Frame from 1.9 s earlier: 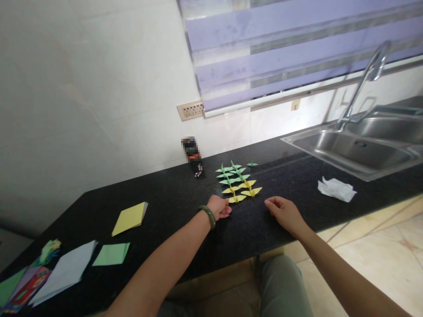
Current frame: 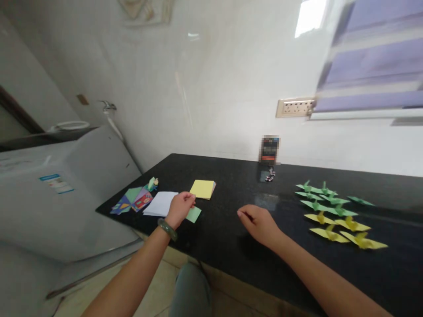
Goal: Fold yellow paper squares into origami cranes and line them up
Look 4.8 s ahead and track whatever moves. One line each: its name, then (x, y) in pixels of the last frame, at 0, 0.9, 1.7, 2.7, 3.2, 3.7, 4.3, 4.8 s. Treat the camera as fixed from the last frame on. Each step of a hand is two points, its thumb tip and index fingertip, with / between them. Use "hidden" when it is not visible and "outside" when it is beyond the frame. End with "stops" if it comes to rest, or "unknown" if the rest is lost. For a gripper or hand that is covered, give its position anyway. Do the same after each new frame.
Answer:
left hand: (196, 196)/(195, 200) (185, 217)/(176, 206) stops
right hand: (241, 213)/(238, 217) (206, 195)/(209, 196) (204, 193)/(209, 194) (204, 194)/(209, 195) (205, 196)/(207, 195) (202, 197)/(208, 198) stops

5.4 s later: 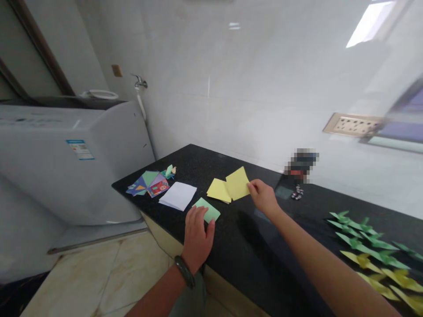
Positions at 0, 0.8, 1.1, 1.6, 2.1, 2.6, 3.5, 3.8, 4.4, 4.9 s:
yellow paper square: (238, 183) (306, 215) (309, 223) (311, 221) (310, 223) (309, 222) (308, 223) (308, 223) (304, 235) (309, 231)
left hand: (215, 221)/(212, 211) (296, 206)/(305, 212) (308, 216)/(312, 221) (304, 218)/(300, 217) (304, 218)/(299, 218) (304, 218)/(300, 219) (302, 216)/(299, 220) (302, 215)/(300, 221) (304, 228)/(301, 232) (306, 224)/(304, 229)
right hand: (250, 185)/(248, 189) (318, 225)/(319, 226) (315, 227)/(318, 231) (321, 222)/(318, 223) (323, 221)/(319, 231) (323, 221)/(319, 232) (321, 221)/(318, 233) (320, 222)/(318, 233) (310, 228)/(313, 242) (307, 229)/(306, 230)

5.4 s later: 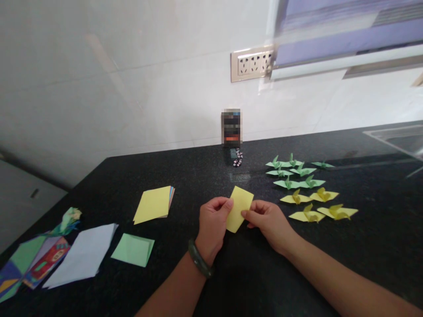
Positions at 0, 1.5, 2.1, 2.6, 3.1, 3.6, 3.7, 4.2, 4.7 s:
yellow paper square: (239, 209) (240, 218) (241, 217) (243, 226) (229, 210) (240, 220) (242, 219) (247, 223) (248, 229)
left hand: (234, 200)/(235, 204) (246, 214)/(242, 208) (229, 200)/(228, 204) (239, 207)/(239, 212) (220, 193)/(220, 201) (216, 190)/(222, 194) (221, 193)/(231, 195) (250, 216)/(253, 214) (250, 216)/(255, 216)
right hand: (240, 212)/(243, 214) (247, 212)/(243, 217) (248, 211)/(245, 217) (246, 212)/(246, 221) (256, 201)/(254, 208) (243, 211)/(246, 221) (244, 208)/(244, 216) (246, 205)/(249, 211) (246, 204)/(250, 213)

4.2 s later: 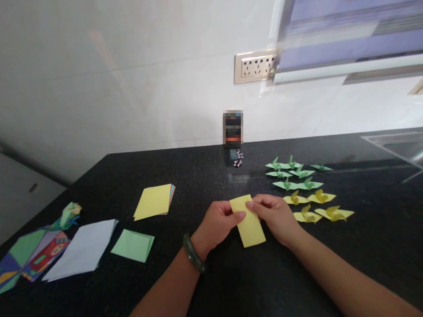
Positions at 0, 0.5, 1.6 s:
yellow paper square: (247, 220) (249, 226) (236, 217)
left hand: (251, 214)/(253, 212) (250, 213)/(255, 214) (234, 199)/(234, 211)
right hand: (247, 203)/(249, 209) (247, 202)/(251, 211) (238, 210)/(243, 221)

